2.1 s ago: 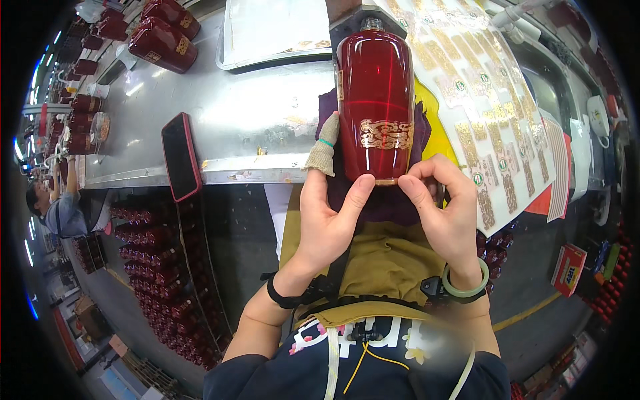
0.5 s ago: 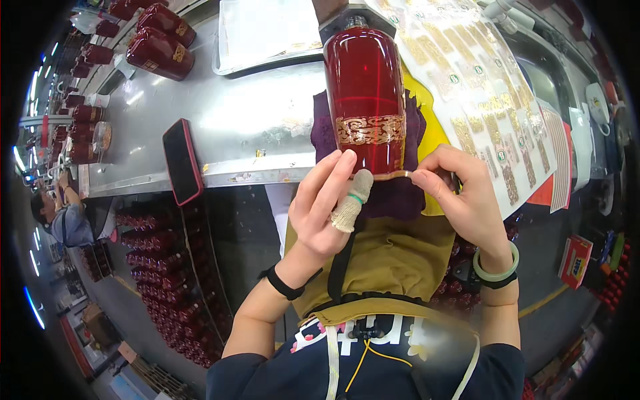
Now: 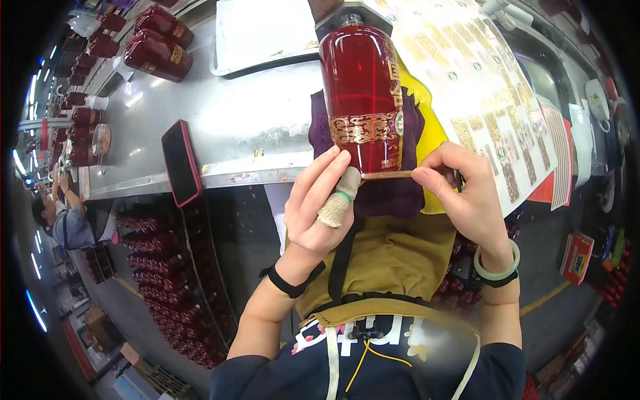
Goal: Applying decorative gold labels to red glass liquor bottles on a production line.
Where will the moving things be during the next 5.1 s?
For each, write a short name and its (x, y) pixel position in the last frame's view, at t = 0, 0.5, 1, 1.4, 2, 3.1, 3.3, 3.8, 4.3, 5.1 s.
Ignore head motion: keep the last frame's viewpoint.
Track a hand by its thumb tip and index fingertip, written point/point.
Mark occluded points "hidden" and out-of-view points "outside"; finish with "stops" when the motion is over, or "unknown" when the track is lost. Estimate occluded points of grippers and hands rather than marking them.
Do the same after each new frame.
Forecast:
left hand: (348, 172)/(349, 169) (361, 175)/(366, 165) (345, 177)/(345, 177) (351, 173)/(357, 166) (362, 178)/(364, 170) (356, 171)/(350, 160) (348, 174)/(352, 171) (353, 170)/(347, 161) (347, 175)/(344, 158) (363, 178)/(365, 160)
right hand: (417, 176)/(426, 175) (412, 173)/(422, 173) (417, 175)/(424, 175) (415, 169)/(423, 171) (411, 170)/(419, 170) (404, 173)/(415, 173) (405, 171)/(414, 171) (405, 171)/(414, 171) (411, 178)/(419, 175) (407, 169)/(417, 169)

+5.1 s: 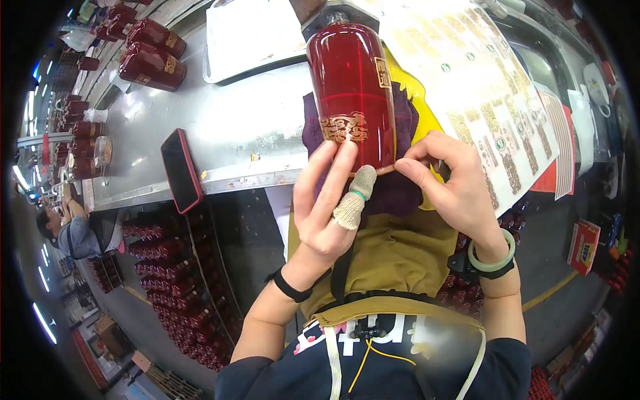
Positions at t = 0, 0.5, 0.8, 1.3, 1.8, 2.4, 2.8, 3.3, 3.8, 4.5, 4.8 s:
thin gold decal strip: (381, 170) (377, 172) (378, 171) (375, 173) (367, 173) (357, 174) (370, 172) (365, 173) stops
dark iridescent scraper card: (440, 170) (436, 171) (436, 170) (434, 171) (427, 167) (426, 162) (416, 177) (397, 188) (393, 193) (395, 194) (401, 196)
left hand: (358, 177)/(357, 158) (346, 174)/(346, 161) (356, 171)/(358, 165) (349, 174)/(348, 160) (345, 171)/(336, 158) (361, 177)/(336, 150) (350, 183)/(342, 152) (344, 173)/(342, 134) (353, 165)/(372, 136) (344, 174)/(360, 144) (341, 172)/(337, 143)
right hand: (402, 165)/(413, 165) (397, 166)/(407, 165) (396, 166)/(408, 166) (395, 168)/(407, 166) (390, 165)/(396, 161) (421, 149)/(414, 130) (418, 157)/(417, 145) (397, 164)/(399, 157) (396, 166)/(399, 161) (399, 167)/(401, 162) (406, 171)/(410, 166)

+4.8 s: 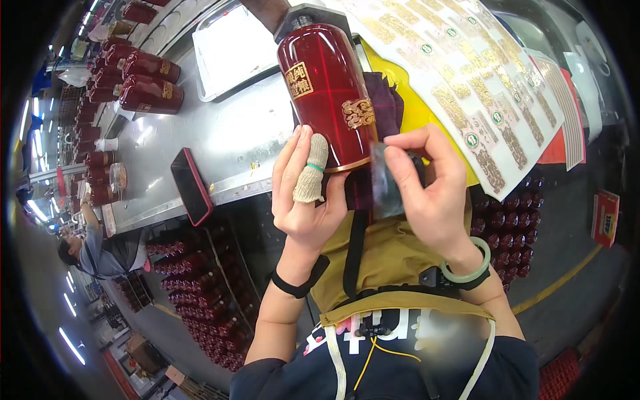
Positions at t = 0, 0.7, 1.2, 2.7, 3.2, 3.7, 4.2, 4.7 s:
red glass liquor bottle: (328, 94) (337, 142) (520, 271) hidden hidden hidden hidden hidden
red glass liquor bottle: (152, 94) (152, 94) (152, 94) (152, 94) (150, 80) (153, 104) (330, 91) (320, 89)
dark iridescent scraper card: (388, 180) (447, 101) hidden hidden hidden (472, 95) hidden hidden
left hand: (330, 164)/(316, 136) (268, 87)/(296, 74) (481, 312)/(519, 189) (344, 116)/(351, 95) (177, 63)/(145, 92) (150, 103)/(149, 95) (316, 69)/(334, 74) (336, 156)/(282, 97)
right hand: (390, 153)/(394, 148) (421, 105)/(427, 91) (530, 293)/(536, 282) (493, 312)/(494, 311) (584, 159)/(590, 151) (439, 100)/(432, 65) (342, 171)/(356, 53) (531, 56)/(533, 57)

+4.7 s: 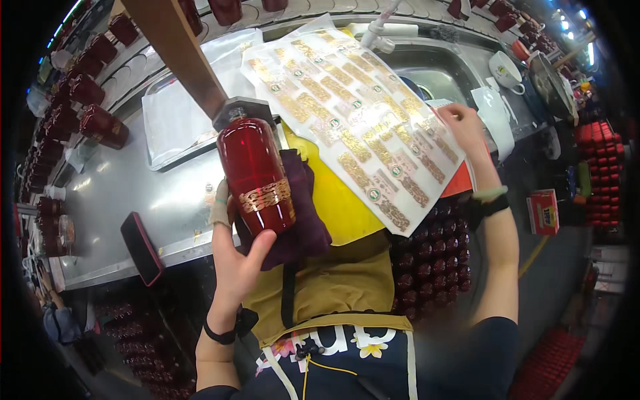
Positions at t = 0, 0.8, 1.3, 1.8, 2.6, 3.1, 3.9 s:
dark iridescent scraper card: hidden hidden (339, 238) (332, 224) (332, 225) (332, 226) (345, 217)
left hand: (271, 231)/(225, 182) (284, 226)/(234, 185) (273, 236)/(240, 192) (271, 232)/(239, 195) (274, 234)/(239, 196) (268, 235)/(227, 201) (275, 237)/(271, 239)
right hand: (439, 112)/(442, 111) (462, 109)/(461, 110) (302, 238)/(304, 235) (298, 228)/(309, 225) (299, 228)/(309, 225) (296, 228)/(311, 227) (315, 225)/(325, 222)

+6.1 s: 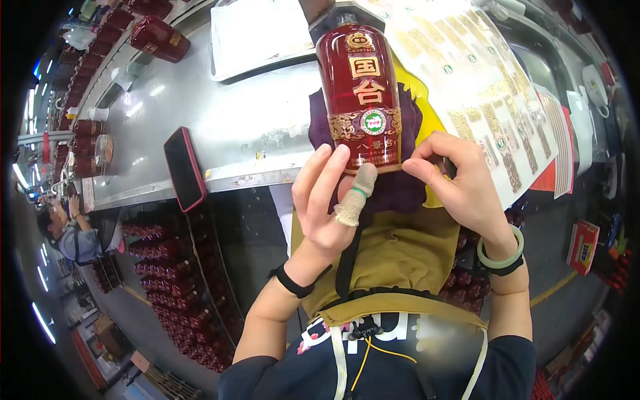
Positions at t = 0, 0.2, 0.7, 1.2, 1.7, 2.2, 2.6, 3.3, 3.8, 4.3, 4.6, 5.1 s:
thin gold decal strip: (386, 168) (386, 168) (388, 167) (382, 169) (375, 170) (378, 177) (382, 172) (381, 171) (373, 172) (381, 170) (384, 168) (369, 172)
dark iridescent scraper card: (445, 167) (442, 167) (444, 167) (444, 167) (442, 168) (451, 185) (449, 172) (444, 170) (436, 171) (436, 170) (437, 169) (426, 166)
left hand: (355, 169)/(355, 160) (366, 166)/(362, 157) (358, 171)/(364, 165) (352, 169)/(348, 157) (351, 167)/(344, 161) (350, 170)/(339, 150) (351, 172)/(344, 152) (352, 171)/(358, 164) (351, 168)/(342, 154) (352, 174)/(355, 155) (361, 171)/(363, 161) (347, 170)/(342, 156)
right hand: (408, 165)/(419, 165) (406, 166)/(417, 164) (407, 164)/(418, 164) (405, 166)/(417, 164) (404, 165)/(414, 165) (406, 187)/(419, 180) (409, 169)/(420, 167) (406, 166)/(415, 164) (395, 170)/(407, 166) (397, 165)/(408, 163) (398, 166)/(410, 162) (383, 165)/(396, 158)

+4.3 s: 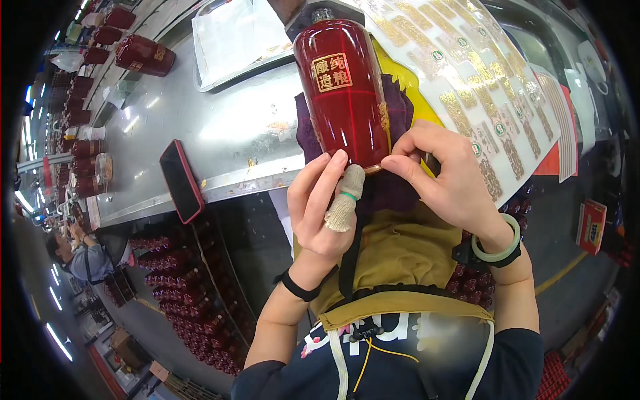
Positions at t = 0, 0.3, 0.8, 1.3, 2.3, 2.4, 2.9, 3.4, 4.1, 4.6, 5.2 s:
red glass liquor bottle: (342, 93) (342, 92) (341, 93) (342, 94) (342, 93) (341, 94) (339, 93) (338, 92) (341, 94) (340, 96) (461, 244)
thin gold decal strip: (372, 169) (375, 167) (360, 171) (350, 172) (358, 167) (352, 168) (348, 168) (347, 166) (358, 168) (349, 168) hidden
dark iridescent scraper card: (431, 164) (431, 163) (420, 161) (422, 148) (385, 188) (391, 184) (388, 186) (390, 195) (429, 166) (419, 156) hidden
left hand: (344, 175)/(343, 156) (352, 171)/(352, 161) (339, 171)/(331, 157) (355, 176)/(341, 158) (345, 159)/(338, 130) (341, 163)/(321, 131) (341, 165)/(320, 122) (336, 164)/(312, 129) (301, 90)/(295, 69) (325, 80)/(328, 70) (421, 276)/(437, 132)
right hand: (389, 162)/(401, 159) (390, 163)/(403, 157) (373, 164)/(387, 154) (391, 158)/(391, 138) (388, 161)/(390, 156) (394, 154)/(396, 150) (391, 158)/(393, 154) (392, 166)/(394, 160) (431, 138)/(432, 130) (423, 129)/(417, 120) (506, 267)/(506, 246)

